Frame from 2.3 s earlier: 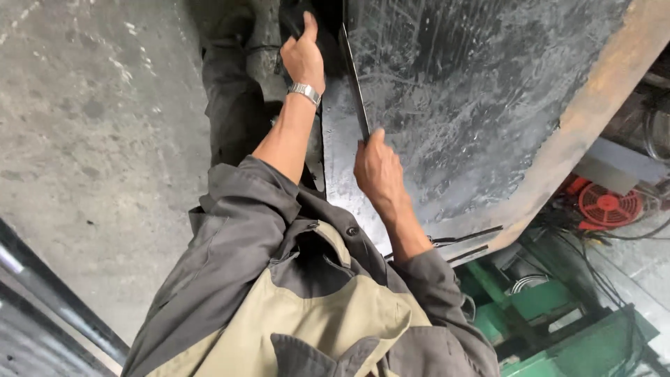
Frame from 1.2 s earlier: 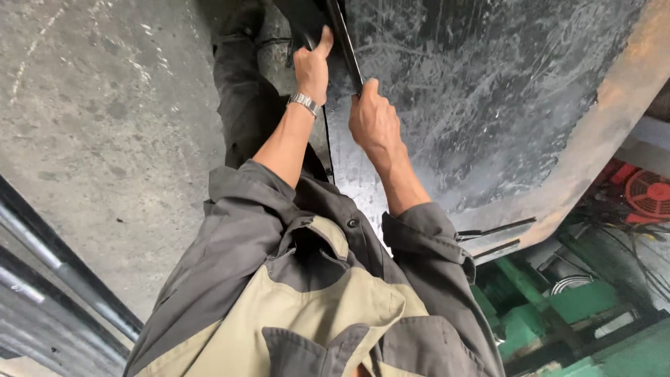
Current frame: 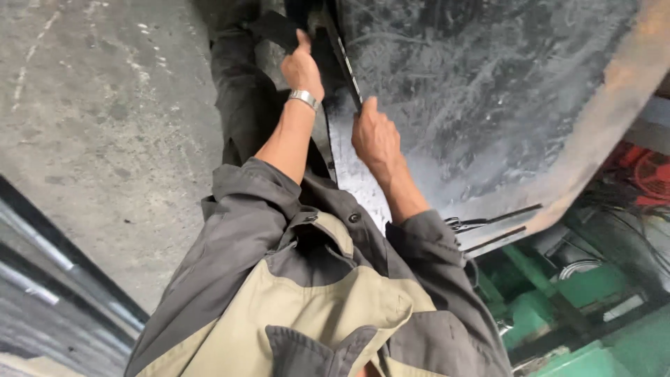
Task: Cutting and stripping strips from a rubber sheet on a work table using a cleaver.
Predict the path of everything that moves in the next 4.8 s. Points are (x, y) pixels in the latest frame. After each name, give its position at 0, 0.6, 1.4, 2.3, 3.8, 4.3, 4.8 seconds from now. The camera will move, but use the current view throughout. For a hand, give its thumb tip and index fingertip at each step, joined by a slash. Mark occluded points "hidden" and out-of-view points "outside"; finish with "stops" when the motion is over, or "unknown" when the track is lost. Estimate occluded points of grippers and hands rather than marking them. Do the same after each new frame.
long steel cleaver: (347, 65) (348, 100) (335, 98) (356, 142) (351, 154) (347, 139) (347, 147)
black rubber strip: (285, 30) (299, 55) (294, 71) (297, 72) (306, 110) (302, 105) (305, 112)
left hand: (300, 33)/(310, 56) (313, 58)/(314, 74) (313, 72)/(317, 89) (303, 71)/(314, 85) (321, 105)/(329, 120) (313, 105)/(317, 111) (314, 111)/(324, 130)
right hand: (362, 125)/(371, 125) (360, 144)/(366, 146) (351, 142)/(361, 141) (366, 188)/(377, 188) (358, 193)/(369, 185) (357, 181)/(367, 180) (358, 182)/(368, 181)

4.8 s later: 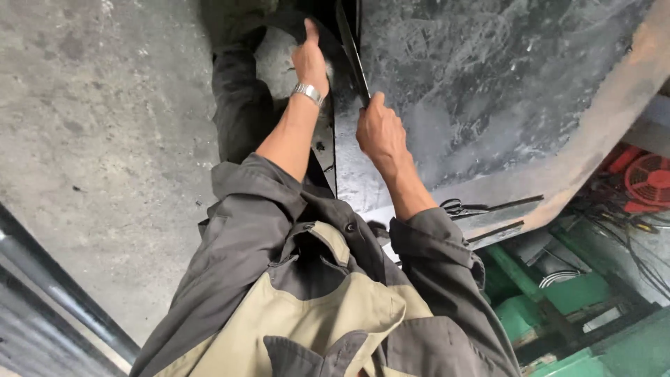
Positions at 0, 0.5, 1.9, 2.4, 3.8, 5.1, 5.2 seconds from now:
long steel cleaver: (353, 58) (360, 91) (364, 132) (356, 114) (356, 135) (354, 154) (349, 146)
black rubber strip: (298, 24) (314, 37) (300, 63) (321, 80) (303, 80) (316, 105) (311, 111)
left hand: (311, 21)/(321, 54) (336, 46)/(334, 63) (312, 60)/(321, 73) (335, 89)/(333, 103) (317, 84)/(326, 106) (329, 113)/(329, 129) (327, 113)/(329, 126)
right hand: (363, 109)/(376, 109) (368, 145)/(380, 141) (369, 175)/(380, 170) (357, 155)/(368, 153) (364, 181)/(373, 179) (362, 196)/(372, 191) (358, 181)/(367, 179)

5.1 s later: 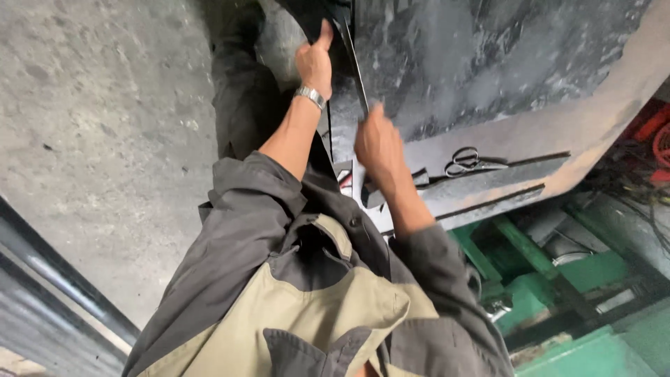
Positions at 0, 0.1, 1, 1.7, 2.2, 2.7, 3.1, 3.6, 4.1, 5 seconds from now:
long steel cleaver: (356, 71) (349, 61) (366, 118) (358, 103) (356, 110) (361, 128) (358, 123) (365, 157) (364, 162) (362, 157)
black rubber strip: (311, 20) (305, 27) (302, 31) (321, 67) (317, 75) (313, 76) (324, 94) (324, 94) (319, 94) (315, 100)
left hand: (326, 28)/(327, 56) (323, 27)/(327, 52) (314, 34)/(323, 59) (337, 76)/(332, 99) (333, 82)/(335, 99) (326, 81)/(328, 101) (343, 102)/(340, 108) (337, 98)/(332, 107) (330, 99)/(331, 121) (324, 103)/(319, 101)
right hand: (366, 128)/(378, 122) (360, 108)/(372, 107) (373, 171)/(385, 170) (363, 146)/(373, 144) (366, 152)/(374, 152) (369, 176)/(379, 174) (363, 158)/(374, 157) (370, 194)/(380, 192) (375, 206)/(383, 198) (376, 191)/(379, 190)

